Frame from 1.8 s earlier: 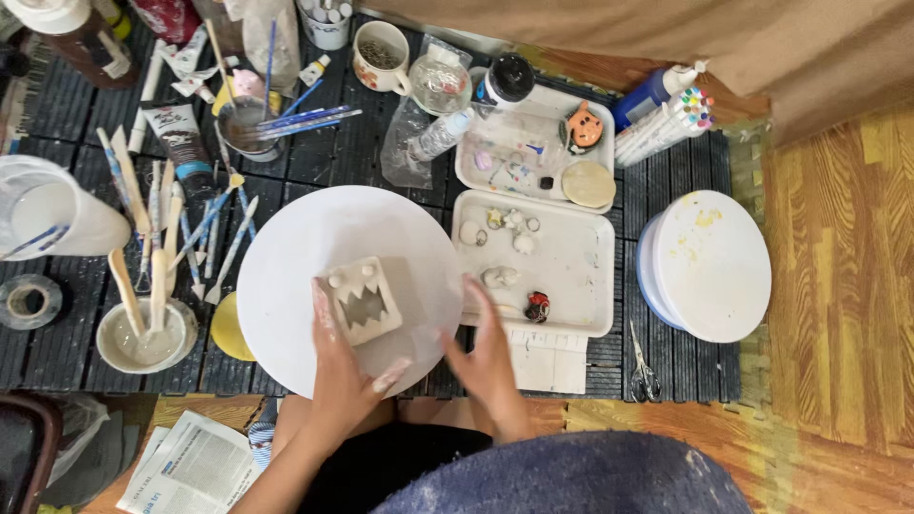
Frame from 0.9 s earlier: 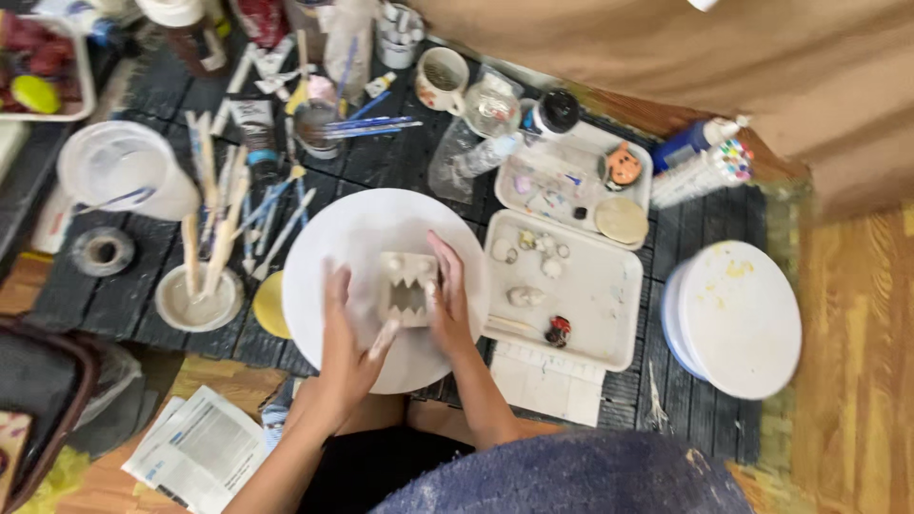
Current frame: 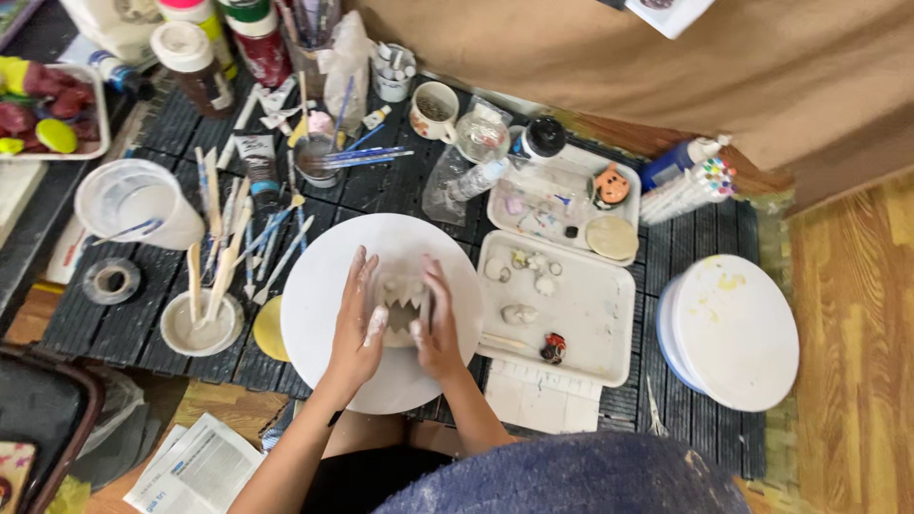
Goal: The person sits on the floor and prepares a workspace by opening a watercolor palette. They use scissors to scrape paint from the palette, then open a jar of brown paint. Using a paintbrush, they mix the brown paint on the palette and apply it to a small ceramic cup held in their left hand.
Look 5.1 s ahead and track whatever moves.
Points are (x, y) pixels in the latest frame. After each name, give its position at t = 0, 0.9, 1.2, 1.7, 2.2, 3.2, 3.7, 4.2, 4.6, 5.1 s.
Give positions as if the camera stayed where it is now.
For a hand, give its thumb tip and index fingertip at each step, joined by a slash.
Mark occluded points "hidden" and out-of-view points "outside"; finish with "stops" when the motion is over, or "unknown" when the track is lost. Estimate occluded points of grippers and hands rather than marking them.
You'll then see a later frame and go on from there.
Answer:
square clay monster with teeth: (401, 304) (411, 309) (411, 309) (411, 309) (411, 309) (399, 310) (408, 347) stops
white folding watercolor palette: (543, 397) (543, 397) (543, 397) (567, 437) (395, 269) (382, 227) (390, 252) (405, 249) (402, 250) (395, 251)
left hand: (387, 306)/(372, 256) (449, 371)/(439, 328) (512, 430)/(522, 385) (501, 474)/(523, 396) (360, 324)/(322, 239) (372, 276)/(313, 214) (362, 299)/(336, 219) (378, 294)/(348, 212) (375, 297)/(336, 222) (385, 300)/(305, 217)
right hand: (412, 321)/(424, 271) (505, 342)/(534, 317) (585, 401)/(622, 392) (619, 428)/(611, 407) (467, 233)/(451, 216) (385, 359)/(419, 287) (426, 315)/(443, 258) (412, 288)/(404, 236) (411, 283)/(402, 261) (413, 200)/(419, 196)

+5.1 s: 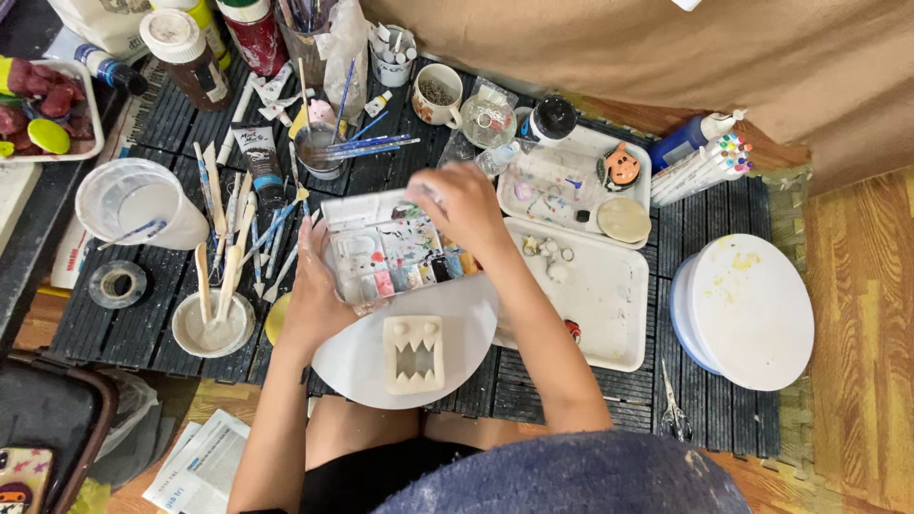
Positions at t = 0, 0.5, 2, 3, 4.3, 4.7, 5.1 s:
white folding watercolor palette: (396, 250) (399, 221) (395, 209) stops
left hand: (387, 299)/(303, 217) (386, 302)/(313, 215) (370, 281)/(338, 233) (340, 293)/(347, 269) (370, 302)/(352, 279) stops
right hand: (413, 197)/(420, 193) (481, 190)/(487, 161) (483, 284)/(489, 257) (504, 289)/(494, 291) (461, 288)/(447, 263) (419, 283)/(388, 270) (419, 285)/(390, 276)

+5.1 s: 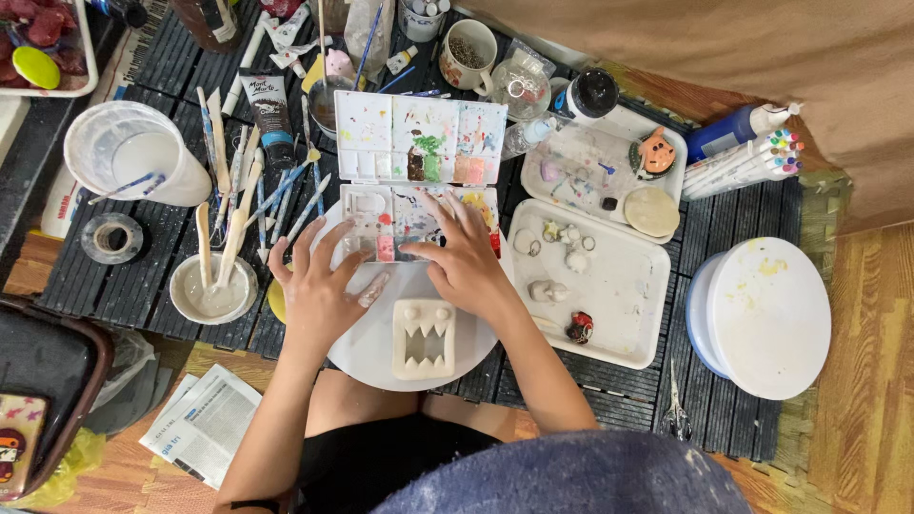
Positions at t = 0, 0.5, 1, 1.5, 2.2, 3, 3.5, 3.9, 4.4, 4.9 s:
right hand: (436, 263)/(406, 252) (498, 261)/(477, 240) (446, 271)/(417, 252) (412, 265)/(389, 252) (413, 265)/(392, 256) (392, 259)/(396, 250) (399, 255)/(401, 239) (395, 248)/(399, 249) (398, 260)/(403, 244) (395, 247)/(393, 242)

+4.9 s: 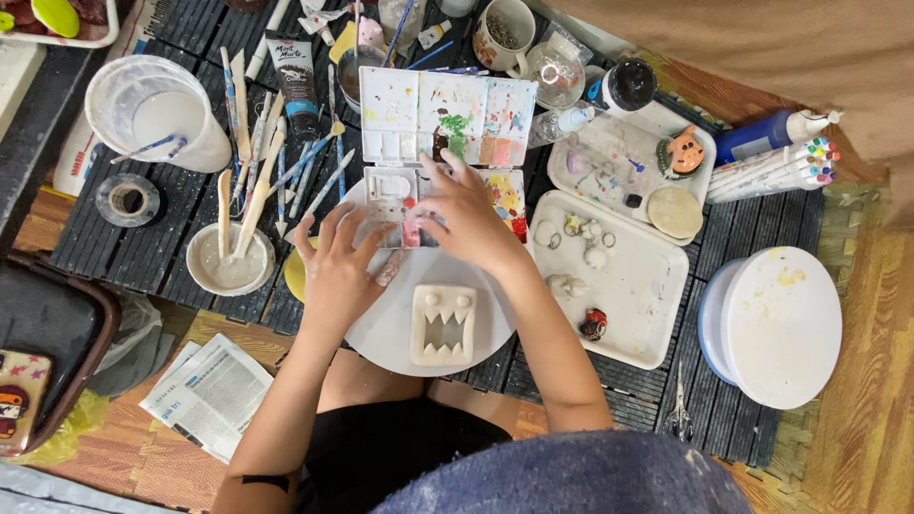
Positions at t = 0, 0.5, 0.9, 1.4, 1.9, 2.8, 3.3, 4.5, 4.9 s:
left hand: (398, 255)/(384, 231) (397, 258)/(383, 231) (396, 258)/(384, 229) (400, 263)/(403, 237) (392, 237)/(394, 227) (393, 242)/(395, 239) (384, 236)/(397, 223) (363, 204)/(356, 189) (348, 200)/(342, 178)
right hand: (419, 225)/(417, 220) (479, 247)/(451, 262) (491, 263)/(471, 279) (556, 254)/(551, 232) (510, 285)/(513, 271) stops

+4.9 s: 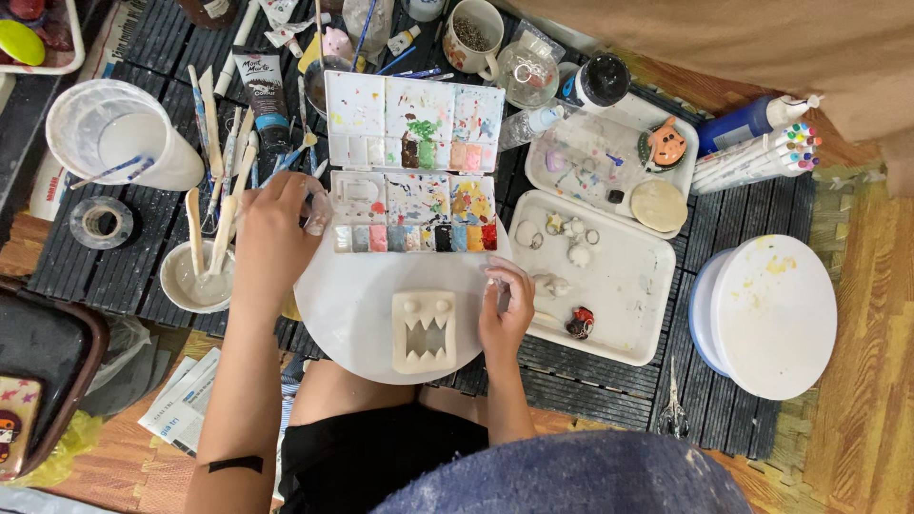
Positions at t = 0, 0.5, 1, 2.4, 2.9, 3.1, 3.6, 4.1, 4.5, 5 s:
small white bowl of clay slip with wooden tools: (199, 276) (199, 276) (199, 276) (199, 276) (199, 276) (199, 276) (199, 276) (181, 286) (171, 274) (171, 274)
bunch of wooden and blue sculpting tools: (251, 160) (251, 160) (251, 160) (251, 160) (251, 160) (251, 160) (251, 160) (251, 160) (251, 202) (236, 181)
left hand: (320, 209)/(312, 188) (328, 275)/(328, 268) (321, 291)/(325, 272) (337, 276)/(336, 249) (350, 273)/(337, 246) (332, 275)/(319, 245) (253, 302)/(149, 251) (217, 300)/(87, 267) (233, 307)/(144, 297) (274, 263)/(254, 239)
right hand: (493, 283)/(489, 274) (491, 281)/(489, 275) (491, 281)/(488, 276) (491, 281)/(487, 274) (491, 278)/(487, 274) (492, 279)/(491, 269) (473, 255)/(465, 245) (304, 222)/(293, 210) (256, 192)/(218, 186) (269, 176)/(232, 171)

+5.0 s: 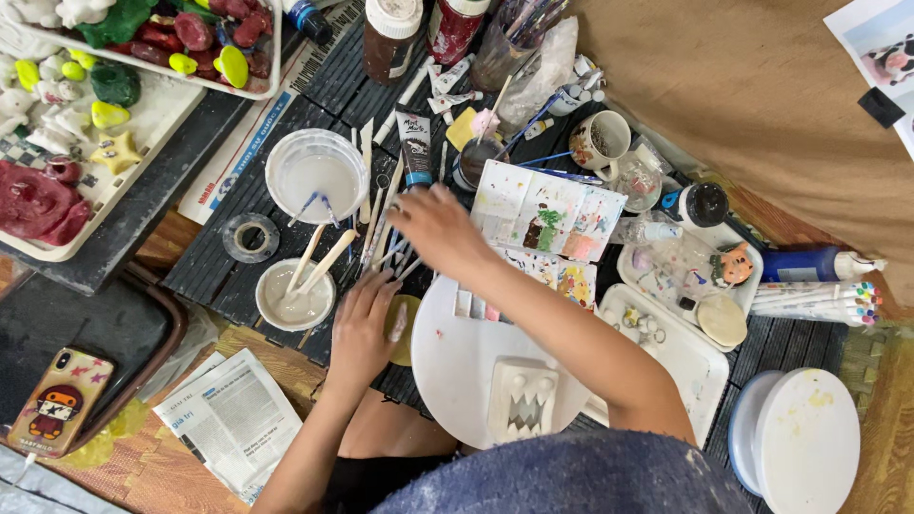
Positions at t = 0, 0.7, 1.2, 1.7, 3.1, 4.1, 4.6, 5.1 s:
white folding watercolor palette: (540, 243) (540, 243) (540, 243) (540, 243) (540, 243) (540, 243) (540, 243) (560, 283)
small metal scissors: hidden hidden hidden hidden outside (732, 432) (639, 378) (609, 433)
bunch of wooden and blue sculpting tools: (384, 226) (389, 227) (395, 222) (393, 208) (433, 250) stops
left hand: (402, 309)/(394, 284) (389, 280)/(382, 272) (398, 277)/(373, 251) (382, 274)/(391, 255) (640, 511)/(656, 493) (559, 422)/(564, 384) (511, 381)/(514, 348) (494, 371)/(502, 350)
right hand: (418, 230)/(389, 218) (476, 245)/(465, 241) (476, 271)/(461, 264) (531, 353)/(531, 345) outside (625, 360)/(631, 340) (555, 377)/(547, 364) (556, 401)/(534, 402)

